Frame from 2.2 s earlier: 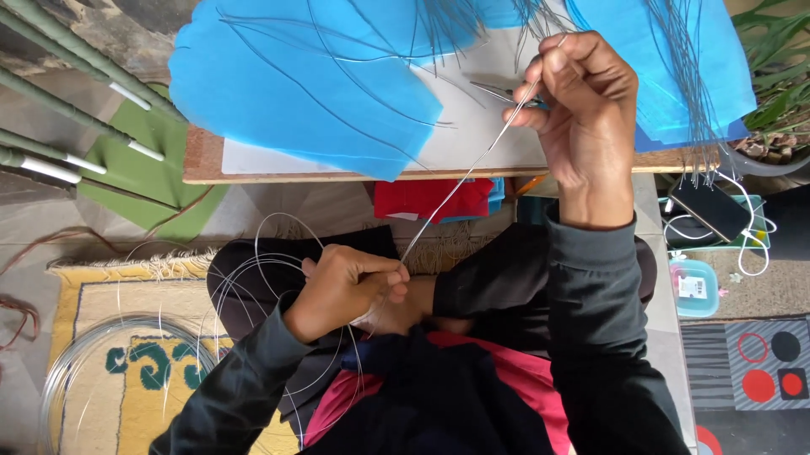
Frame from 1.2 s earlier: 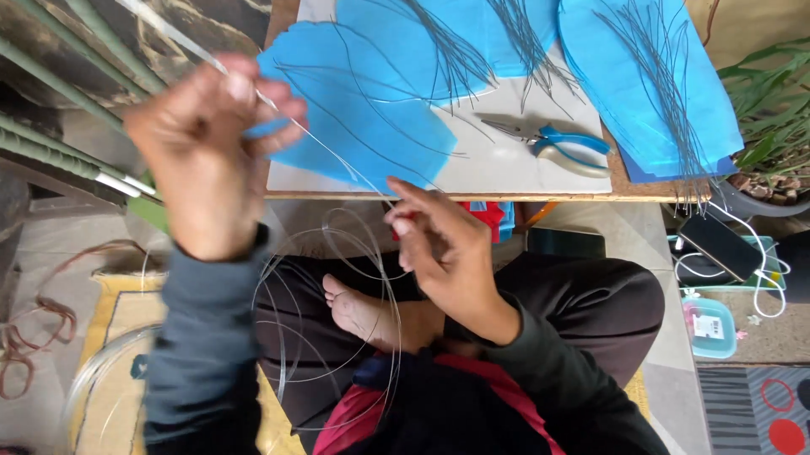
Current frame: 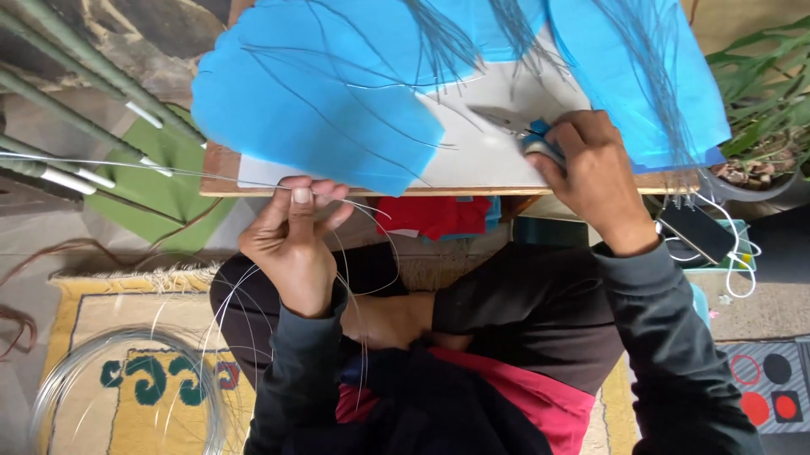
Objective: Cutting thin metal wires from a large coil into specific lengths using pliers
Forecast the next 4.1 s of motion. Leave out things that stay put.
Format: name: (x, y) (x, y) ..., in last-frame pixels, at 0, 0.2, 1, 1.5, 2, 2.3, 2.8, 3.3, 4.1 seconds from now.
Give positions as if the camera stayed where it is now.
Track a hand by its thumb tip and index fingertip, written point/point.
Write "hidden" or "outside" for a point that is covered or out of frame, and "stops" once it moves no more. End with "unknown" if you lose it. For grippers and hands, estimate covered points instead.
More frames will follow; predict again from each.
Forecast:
long-nose pliers with blue and cream handles: (532, 134) (534, 156) (368, 259) (399, 229) (403, 172) (405, 171) (399, 180) (392, 186) (400, 190)
thin silver wire strands: (285, 187) (265, 196) (272, 214) (278, 202) (302, 164) (302, 168) (303, 190) (298, 191) (306, 206)
left hand: (297, 191)/(305, 178) (279, 195)/(285, 182) (272, 211)/(276, 201) (270, 201)/(275, 186) (289, 167)/(290, 154) (295, 173)/(296, 160) (291, 192)/(291, 181) (288, 198)/(286, 186) (297, 210)/(293, 197)
right hand: (527, 159)/(550, 142) (531, 185)/(533, 186) (370, 320)/(361, 293) (384, 280)/(392, 271) (389, 222)/(393, 210) (389, 220)/(391, 208) (378, 225)/(384, 220) (378, 234)/(381, 228) (375, 235)/(382, 230)

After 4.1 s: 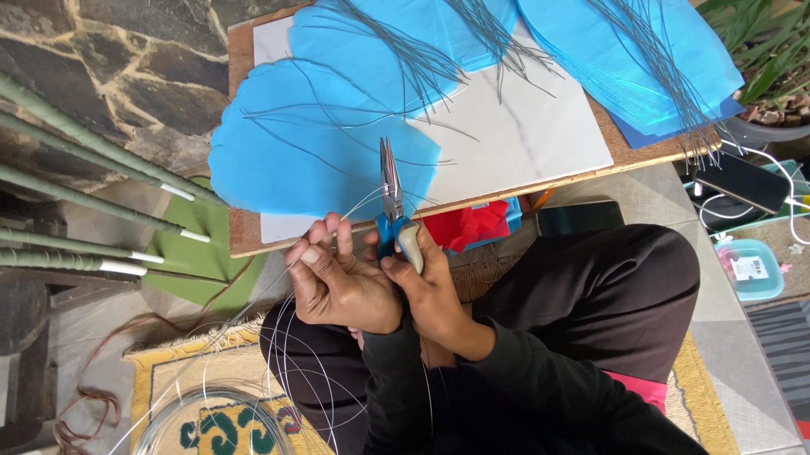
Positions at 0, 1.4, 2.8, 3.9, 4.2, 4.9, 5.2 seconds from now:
long-nose pliers with blue and cream handles: (394, 214) (389, 220) (394, 215) (410, 213) (402, 226) (408, 238) (408, 232)
thin silver wire strands: (316, 245) (313, 242) (325, 253) (356, 258) (329, 250) (321, 267) (331, 274)
left hand: (308, 251)/(303, 240) (300, 250)/(296, 239) (358, 238)/(313, 243) (351, 260)/(347, 250) (328, 254)/(332, 245) (321, 268)/(317, 260) (327, 274)/(328, 270)
right hand: (383, 258)/(389, 253) (378, 263)/(374, 249) (380, 234)/(396, 256) (389, 238)/(389, 244) (387, 254)/(386, 262) (404, 255)/(395, 268) (408, 251)/(399, 258)

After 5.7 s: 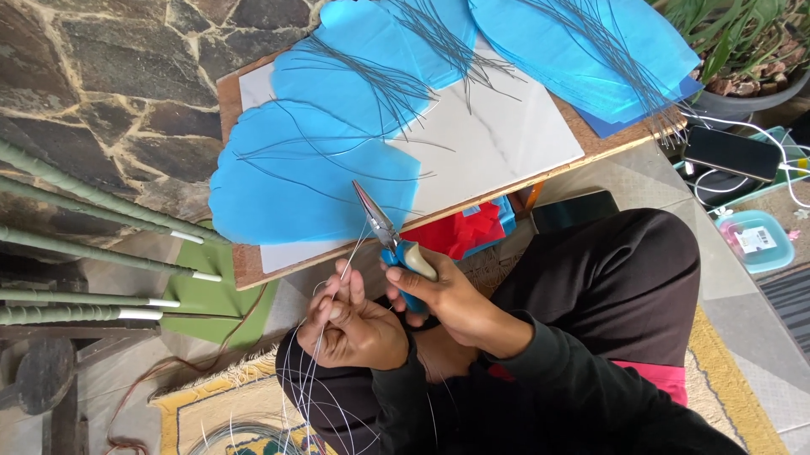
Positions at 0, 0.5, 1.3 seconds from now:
long-nose pliers with blue and cream handles: (390, 241) (398, 249) (402, 252)
thin silver wire strands: (332, 301) (365, 316) (296, 294)
left hand: (326, 304)/(328, 303) (362, 295)/(373, 299) (286, 276)/(289, 270)
right hand: (388, 267)/(389, 279) (391, 265)/(409, 281) (402, 268)/(416, 281)

